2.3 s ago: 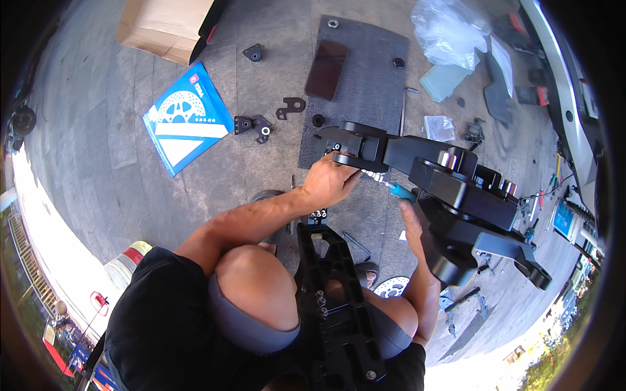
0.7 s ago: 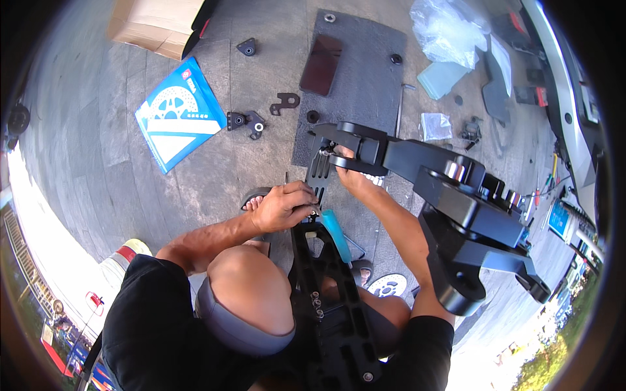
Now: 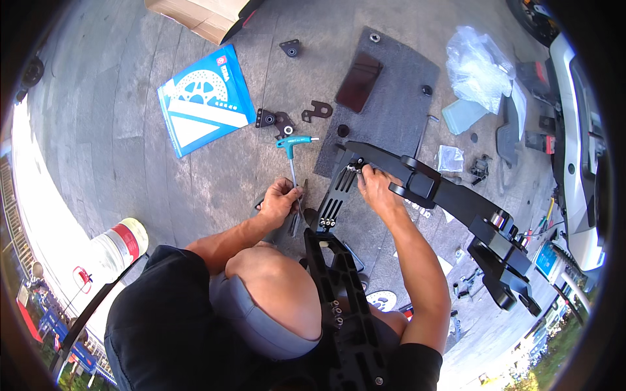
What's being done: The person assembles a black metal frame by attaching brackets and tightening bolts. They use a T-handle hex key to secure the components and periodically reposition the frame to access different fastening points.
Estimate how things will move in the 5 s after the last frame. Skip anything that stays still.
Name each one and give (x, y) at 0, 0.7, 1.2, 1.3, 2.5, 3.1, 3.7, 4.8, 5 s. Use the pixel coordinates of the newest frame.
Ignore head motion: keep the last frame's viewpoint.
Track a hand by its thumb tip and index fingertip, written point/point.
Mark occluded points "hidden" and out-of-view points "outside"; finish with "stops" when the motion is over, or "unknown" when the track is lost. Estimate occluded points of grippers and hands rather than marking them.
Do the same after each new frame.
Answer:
black metal frame assembly: (345, 180) (344, 181) (340, 180) (338, 182) stops
black-handled hex key: hidden hidden hidden hidden hidden hidden hidden (270, 195) (292, 159)
left hand: (302, 187)/(295, 191) (300, 189)/(296, 192) (297, 187)/(292, 191) (296, 186)/(291, 190) (291, 182)/(290, 183) (294, 182)/(292, 186) (293, 184)/(290, 186) (282, 183)/(282, 182) (302, 174)/(303, 160)
right hand: (361, 178)/(369, 170) (359, 175)/(366, 167) (353, 170)/(361, 162) (352, 171)/(360, 162) (341, 167)/(349, 160) (348, 168)/(352, 162) (355, 160)/(359, 155) (346, 168)/(349, 160) (345, 165)/(349, 158)

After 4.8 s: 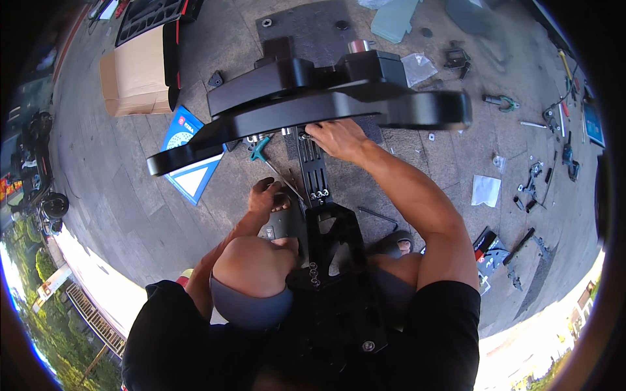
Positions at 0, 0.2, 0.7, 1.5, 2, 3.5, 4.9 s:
black-handled hex key: (278, 198) (271, 159) (387, 105) (431, 87) (409, 98) hidden (348, 138)
left hand: (277, 183)/(280, 182) (280, 167)/(276, 155) (304, 145)/(302, 136) (300, 147)/(303, 136) (294, 148)/(296, 138) (307, 147)/(302, 134) (323, 146)/(318, 133)
right hand: (314, 140)/(314, 132) (311, 138)/(311, 130) (382, 105)/(389, 104) (422, 87)/(428, 83) (441, 44)/(450, 38) (333, 144)/(336, 134) (323, 149)/(330, 127)

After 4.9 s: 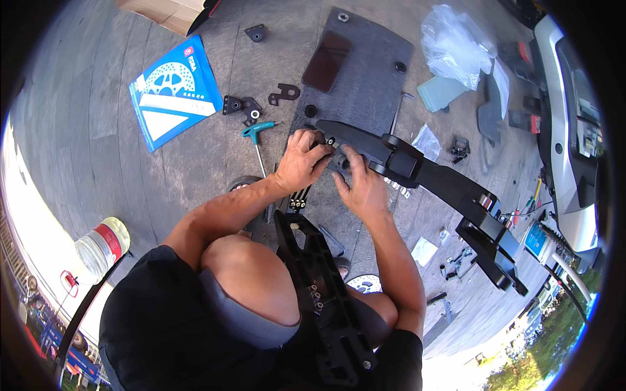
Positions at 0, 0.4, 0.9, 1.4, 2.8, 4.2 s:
black-handled hex key: (341, 161) (343, 163) (346, 163) (350, 163) (347, 162) (358, 170)
left hand: (326, 162)/(332, 149) (319, 163)/(305, 128) (321, 160)/(301, 135) (315, 149)/(314, 143) (323, 158)/(321, 145) (308, 134)/(332, 151)
right hand: (332, 168)/(348, 152) (337, 169)/(349, 152) (339, 168)/(349, 148) (340, 166)/(350, 150) (337, 167)/(347, 154) (347, 171)/(358, 154)

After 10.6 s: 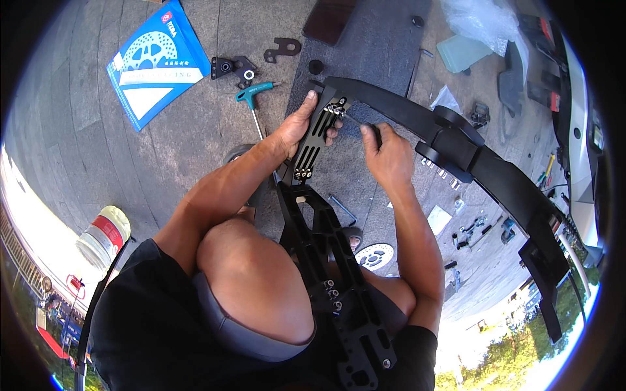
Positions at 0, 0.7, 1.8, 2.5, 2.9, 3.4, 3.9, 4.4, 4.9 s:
black-handled hex key: (370, 130) (372, 129) (374, 131) (369, 128) (366, 129) (366, 127) (366, 128) (354, 123) (372, 129)
right hand: (366, 133)/(374, 119) (367, 131)/(377, 125) (365, 134)/(381, 123) (367, 132)/(376, 130) (360, 133)/(376, 120) (363, 133)/(376, 122) (358, 132)/(371, 116) (349, 124)/(361, 118) (363, 129)/(371, 119)

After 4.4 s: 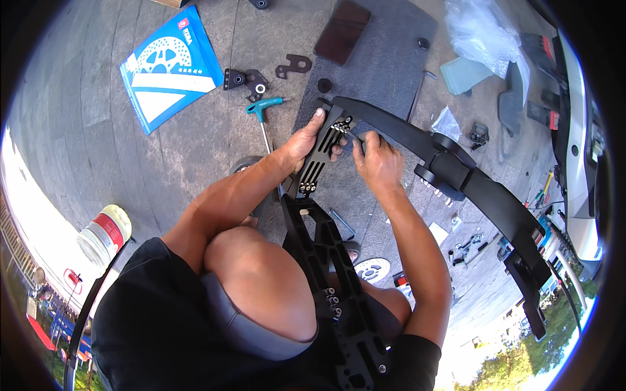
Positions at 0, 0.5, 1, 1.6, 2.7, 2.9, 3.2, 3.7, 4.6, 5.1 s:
black-handled hex key: (358, 141) (374, 147) (371, 144) (374, 140) (379, 137) (379, 138) (382, 138) (380, 138) stops
right hand: (354, 141)/(365, 137) (366, 147)/(374, 138) (361, 144)/(367, 135) (371, 138)/(367, 133) (369, 127)/(367, 133) stops

